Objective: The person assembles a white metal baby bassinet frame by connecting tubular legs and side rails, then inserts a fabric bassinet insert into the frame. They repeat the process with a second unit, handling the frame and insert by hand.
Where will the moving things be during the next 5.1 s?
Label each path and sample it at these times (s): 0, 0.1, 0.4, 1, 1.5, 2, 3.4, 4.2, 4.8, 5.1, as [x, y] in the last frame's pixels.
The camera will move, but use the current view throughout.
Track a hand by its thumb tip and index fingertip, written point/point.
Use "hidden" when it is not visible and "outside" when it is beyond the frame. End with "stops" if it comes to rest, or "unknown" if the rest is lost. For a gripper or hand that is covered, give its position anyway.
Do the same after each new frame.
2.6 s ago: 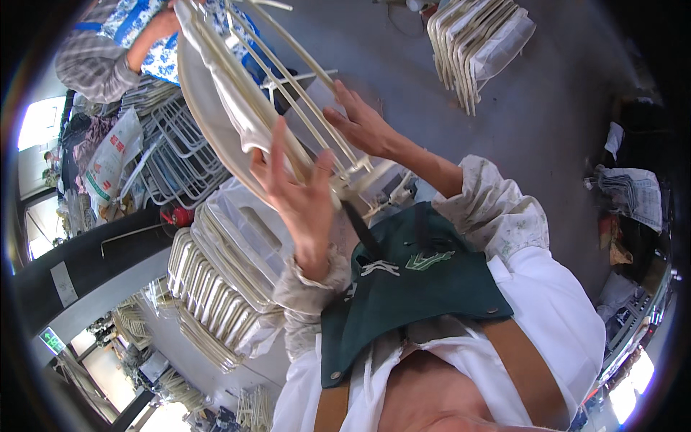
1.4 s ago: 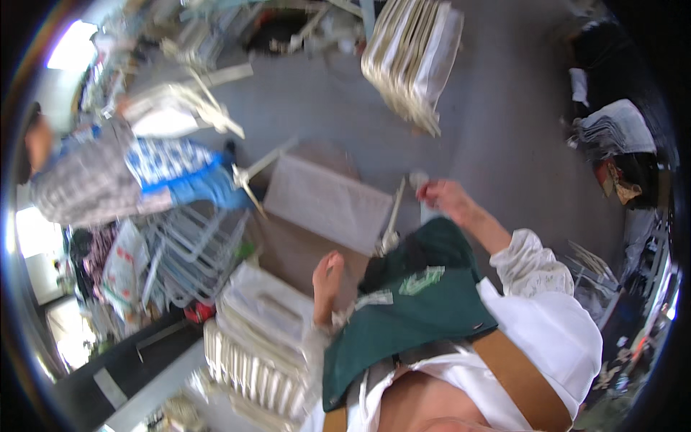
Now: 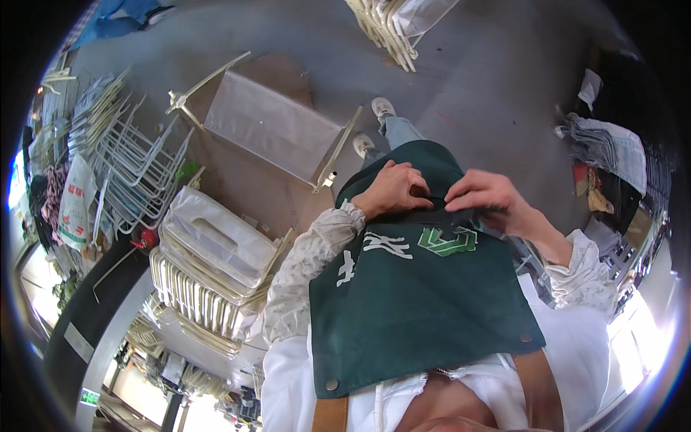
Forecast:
cream folding tube frame with white fabric organizer: [419, 18] [419, 18] [419, 18] [419, 18] [419, 18] [419, 18] [419, 18] [419, 18] [419, 18] outside
left hand: [413, 197]/[421, 190] [419, 183]/[421, 178] [435, 152]/[435, 148] [457, 123]/[457, 121] [479, 113]/[474, 112] [451, 113]/[442, 101] [440, 97]/[434, 94] [447, 104]/[433, 96] [446, 133]/[441, 128] [448, 148]/[440, 149]
right hand: [466, 214]/[452, 203] [458, 220]/[447, 213] [437, 184]/[438, 183] [481, 142]/[480, 136] [460, 110]/[467, 103] [488, 82]/[483, 78] [472, 87]/[475, 88] [496, 93]/[491, 91] outside/[430, 2] outside

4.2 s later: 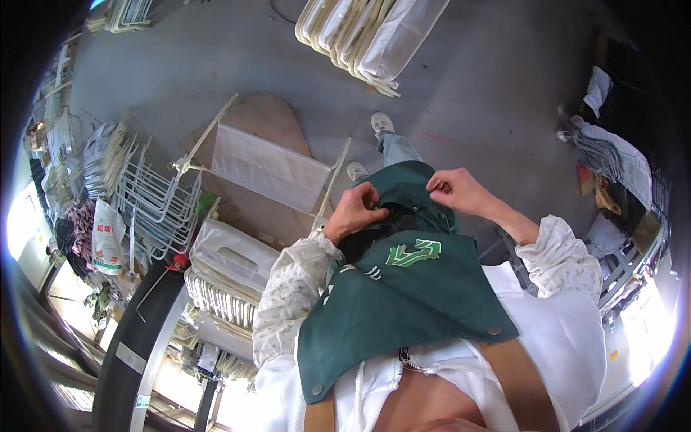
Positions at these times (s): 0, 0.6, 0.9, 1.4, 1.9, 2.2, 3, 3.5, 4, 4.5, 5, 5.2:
cream folding tube frame with white fabric organizer: [399, 36] [399, 36] [411, 11] [417, 15] [459, 36] [466, 61] [367, 247] [249, 374] [225, 349] [220, 335] [224, 365] [214, 342]
left hand: [386, 212]/[374, 205] [390, 229]/[387, 222] [398, 232]/[393, 229] [401, 240]/[399, 229] [400, 235]/[402, 229] [366, 209]/[371, 199] [269, 381]/[248, 377] [302, 368]/[283, 369] [280, 355]/[268, 358] [255, 371]/[251, 353] [223, 376]/[219, 367] [240, 340]/[238, 336]
right hand: [434, 197]/[432, 191] [381, 26]/[400, 25] [374, 7]/[398, 6] [387, 16]/[408, 10] [451, 40]/[474, 39] [494, 55]/[505, 47] [518, 319]/[479, 329] [216, 351]/[210, 364] [166, 307]/[165, 318] [304, 340]/[277, 332] [262, 336]/[252, 340] [256, 332]/[240, 339]

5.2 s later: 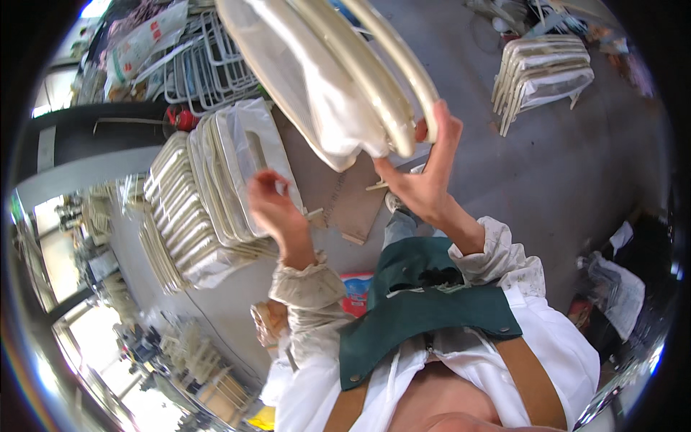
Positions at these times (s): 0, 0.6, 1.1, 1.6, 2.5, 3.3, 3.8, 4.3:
cream folding tube frame with white fabric organizer: [329, 65] [303, 87] [341, 111] [357, 126] [360, 163] [388, 159] [390, 164] [397, 153]
left hand: [259, 182]/[267, 172] [370, 132]/[383, 136] [397, 139]/[412, 148] [438, 152]/[453, 165] [404, 199]/[416, 202] [404, 195]/[418, 198] [397, 192]/[412, 199] [409, 193]/[416, 193]
right hand: [381, 154]/[431, 99] [411, 196]/[419, 146] [450, 148]/[436, 148] [457, 153]/[455, 159] [474, 163]/[473, 171] [463, 188]/[458, 173] [433, 207]/[416, 177] [452, 178]/[425, 175]

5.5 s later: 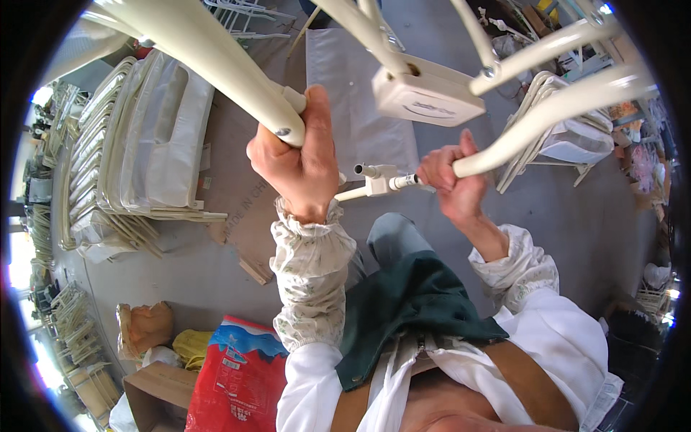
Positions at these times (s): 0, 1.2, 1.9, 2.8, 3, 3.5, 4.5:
cream folding tube frame with white fabric organizer: [345, 43] [291, 104] [285, 93] [294, 93] [299, 92] [358, 92] [398, 99]
left hand: [305, 92]/[319, 116] [326, 120]/[332, 149] [331, 121]/[326, 152] [337, 124]/[334, 153] [344, 125]/[339, 153] [339, 119]/[337, 144] [402, 160]/[354, 151]
right hand: [470, 131]/[457, 183] [353, 196]/[357, 183] [361, 193]/[351, 185] [357, 192]/[349, 179] [373, 169]/[357, 165] [458, 114]/[458, 163] [453, 119]/[457, 163]

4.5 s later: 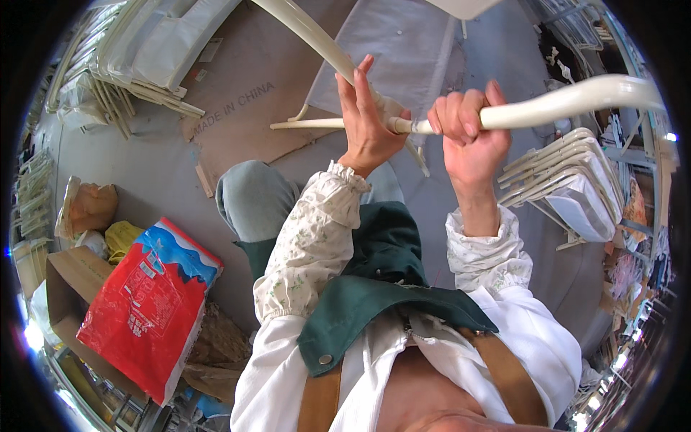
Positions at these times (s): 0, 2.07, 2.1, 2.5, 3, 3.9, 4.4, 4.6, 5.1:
cream folding tube frame with white fabric organizer: [443, 38] outside outside hidden outside outside outside outside outside
left hand: [411, 116]/[361, 69] [150, 14]/[146, 1] [148, 15]/[144, 1] unknown
right hand: [499, 86]/[481, 137] [623, 169]/[630, 144] [623, 170]/[629, 145] [547, 300]/[539, 298] [306, 35]/outside unknown

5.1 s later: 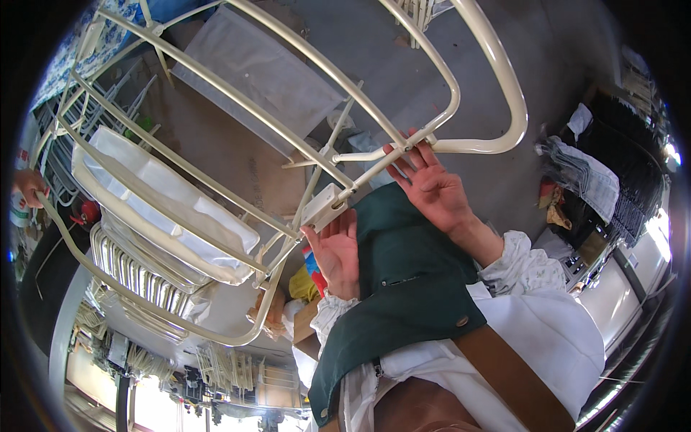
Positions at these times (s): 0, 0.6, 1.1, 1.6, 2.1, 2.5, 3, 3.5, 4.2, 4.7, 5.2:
cream folding tube frame with white fabric organizer: [270, 140] [258, 127] [238, 133] [239, 130] [200, 136] [188, 149] [182, 151] [203, 167] [202, 150] [241, 111] [227, 110]
left hand: [303, 226]/[323, 205] [381, 155]/[391, 137] [381, 161]/[390, 151] [240, 282]/[237, 267] [214, 294]/[213, 287] [212, 303]/[216, 290] [193, 306]/[173, 295] [141, 263]/[128, 249] [264, 327]/[263, 307] [274, 329]/[262, 291] [297, 321]/[269, 289]
right hand: [423, 185]/[406, 130] [469, 124]/[446, 113] [449, 75]/[428, 73] [445, 119]/[435, 117] [333, 193]/[324, 176] [338, 192]/[335, 178] [366, 67]/[346, 18] [469, 9]/[444, 14] [511, 3]/[508, 24] [541, 20]/[552, 26] [533, 40]/[533, 22]

